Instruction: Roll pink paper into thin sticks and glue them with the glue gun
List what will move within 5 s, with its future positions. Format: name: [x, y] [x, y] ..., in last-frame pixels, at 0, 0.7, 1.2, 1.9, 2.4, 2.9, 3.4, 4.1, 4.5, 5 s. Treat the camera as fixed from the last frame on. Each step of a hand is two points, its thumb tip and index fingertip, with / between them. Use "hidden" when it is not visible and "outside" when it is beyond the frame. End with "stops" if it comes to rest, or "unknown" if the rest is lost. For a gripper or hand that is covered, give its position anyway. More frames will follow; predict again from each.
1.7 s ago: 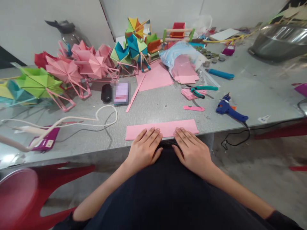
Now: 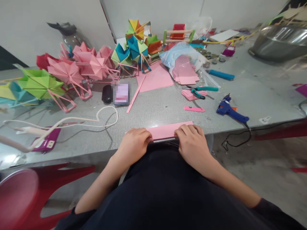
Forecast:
left hand: [149, 137]/[150, 141] [152, 138]/[151, 143] [159, 150]/[161, 134] [147, 142]/[150, 140] [149, 139]/[151, 144] [150, 136]/[152, 139] [167, 147]/[167, 135] [135, 146]/[139, 141] [138, 142]/[142, 144] [140, 137]/[140, 141]
right hand: [182, 136]/[176, 138] [175, 143]/[163, 134] [174, 144]/[170, 132] [185, 138]/[183, 133] [180, 138]/[175, 142] [184, 139]/[172, 133] [169, 147]/[162, 134] [187, 139]/[183, 134] [187, 135]/[185, 138] [189, 133]/[181, 133]

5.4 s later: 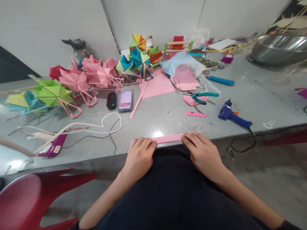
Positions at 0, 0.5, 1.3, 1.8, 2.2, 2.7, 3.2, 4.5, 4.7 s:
folded pink paper strip: [166, 139] [168, 138] [165, 141] [166, 141] [167, 140] [164, 143] [164, 140] [162, 125] [165, 133]
left hand: [148, 147]/[156, 146] [169, 150]/[170, 143] [152, 146]/[153, 147] [152, 143]/[152, 146] [152, 141]/[152, 144] [156, 147]/[159, 144] [153, 140]/[153, 143] [154, 100]/[151, 107] [160, 105]/[155, 111]
right hand: [193, 145]/[180, 139] [177, 149]/[170, 140] [188, 143]/[186, 141] [188, 138]/[187, 142] [192, 141]/[184, 142] [183, 144]/[181, 141] [184, 136]/[183, 140] [154, 115]/[161, 117] [150, 99]/[156, 106]

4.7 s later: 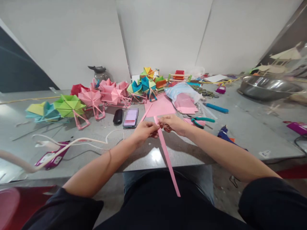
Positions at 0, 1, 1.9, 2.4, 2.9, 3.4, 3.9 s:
folded pink paper strip: [166, 153] [151, 148] [142, 150] [140, 151] [149, 134] [149, 137] [153, 138]
left hand: [163, 125]/[159, 130] [162, 132]/[158, 133] [162, 124]/[158, 132] [162, 123]/[160, 130] [161, 128]/[158, 131] [160, 130]/[157, 132] [158, 124]/[155, 131]
right hand: [155, 120]/[160, 126] [159, 114]/[164, 120] [156, 118]/[161, 123] [156, 118]/[162, 124] unknown

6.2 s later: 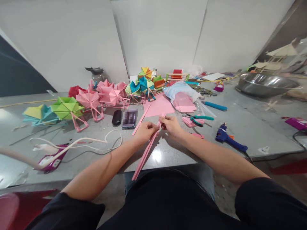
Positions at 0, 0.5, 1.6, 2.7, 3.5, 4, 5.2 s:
folded pink paper strip: [149, 148] [148, 151] [151, 141] [161, 127] [162, 126] [166, 125] [177, 115]
left hand: [162, 125]/[158, 132] [162, 125]/[158, 132] [158, 136]/[156, 138] [156, 132]/[154, 136] stops
right hand: [156, 117]/[160, 123] [156, 117]/[161, 123] [165, 111]/[165, 120] [156, 124]/[158, 134] [153, 126]/[160, 136] [153, 127]/[160, 136] [156, 122]/[163, 132]

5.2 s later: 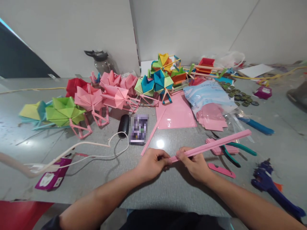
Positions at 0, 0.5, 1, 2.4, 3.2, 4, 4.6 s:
folded pink paper strip: [207, 147] [211, 148] [214, 148] [218, 146] [203, 140] [188, 154] [180, 161]
left hand: [172, 162]/[171, 167] [173, 162]/[171, 167] [172, 160]/[169, 165] [175, 163]/[171, 166] [179, 166]/[169, 173] [181, 172]/[168, 174] [180, 171]/[169, 172]
right hand: [175, 152]/[182, 163] [173, 155]/[181, 166] [174, 153]/[179, 166] [173, 155]/[184, 166] [176, 153]/[183, 167] [180, 150]/[187, 165] [182, 147]/[190, 164]

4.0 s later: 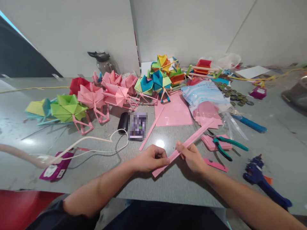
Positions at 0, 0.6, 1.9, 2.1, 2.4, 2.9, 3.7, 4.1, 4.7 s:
folded pink paper strip: [183, 148] [175, 154] [161, 166] [160, 167] [158, 168] [151, 174] [145, 183] [145, 179] [148, 174]
left hand: [175, 163]/[164, 166] [175, 162]/[165, 165] [176, 160]/[165, 163] [177, 160]/[166, 163] [175, 160]/[165, 165] [173, 158]/[163, 164] [174, 161]/[166, 164] [174, 160]/[165, 164] [172, 156]/[166, 159]
right hand: [175, 143]/[182, 159] [177, 141]/[185, 157] [175, 142]/[181, 155] [172, 143]/[179, 155] [178, 138]/[184, 150] [176, 141]/[185, 150] [171, 146]/[182, 155] [172, 146]/[182, 155] [176, 140]/[178, 147]

